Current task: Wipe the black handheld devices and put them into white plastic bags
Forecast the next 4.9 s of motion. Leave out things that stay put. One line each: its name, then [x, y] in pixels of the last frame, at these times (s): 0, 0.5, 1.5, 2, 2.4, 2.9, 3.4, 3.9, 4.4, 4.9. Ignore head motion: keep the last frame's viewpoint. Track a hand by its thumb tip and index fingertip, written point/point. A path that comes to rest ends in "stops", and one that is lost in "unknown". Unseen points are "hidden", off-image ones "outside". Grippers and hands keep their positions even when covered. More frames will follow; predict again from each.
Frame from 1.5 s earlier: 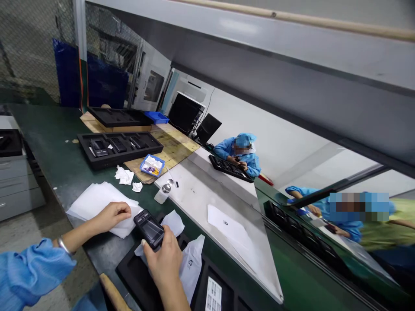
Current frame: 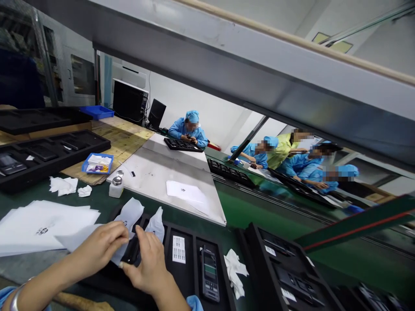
black handheld device: [133, 251] [160, 253] hidden hidden hidden hidden hidden hidden hidden hidden
white plastic bag: [88, 239] [136, 245] [166, 244] [195, 244] [191, 247] [186, 253] [184, 249] stops
black handheld device: [209, 274] [209, 274] [209, 274] [212, 270] [215, 267] [212, 259] [162, 266] [99, 291] [124, 257] [108, 232]
white plastic bag: [44, 228] [44, 228] [44, 228] [44, 228] [44, 228] [44, 228] [44, 228] [44, 228] [36, 232] [38, 230]
left hand: [127, 235]/[125, 244] [130, 253]/[151, 224] [183, 252]/[171, 214] unknown
right hand: [120, 265]/[136, 228] [146, 269]/[160, 231] [190, 251]/[185, 253] [207, 242]/[208, 240] [218, 277]/[228, 261] [211, 267]/[222, 249] [172, 267]/[185, 238] [127, 302]/[119, 257] [136, 270]/[139, 243] [111, 241]/[124, 221]

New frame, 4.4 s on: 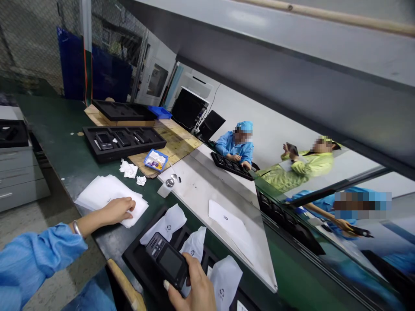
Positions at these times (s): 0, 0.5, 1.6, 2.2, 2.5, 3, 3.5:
black handheld device: [167, 260] [157, 225] [157, 240] [164, 236] [171, 244] hidden hidden
white plastic bag: [110, 199] [113, 198] [138, 223] [164, 245] [170, 247] [208, 263] outside
left hand: [132, 212]/[131, 211] [133, 206]/[132, 211] [140, 238]/[159, 217] [168, 240]/[173, 208] [172, 243]/[175, 211] [198, 250]/[203, 227] [264, 270]/[253, 242]
right hand: [174, 280]/[182, 253] [157, 236]/[170, 222] [149, 250]/[162, 225] [175, 246]/[174, 232] [180, 245]/[175, 245] [218, 267]/[211, 263] outside/[233, 290]

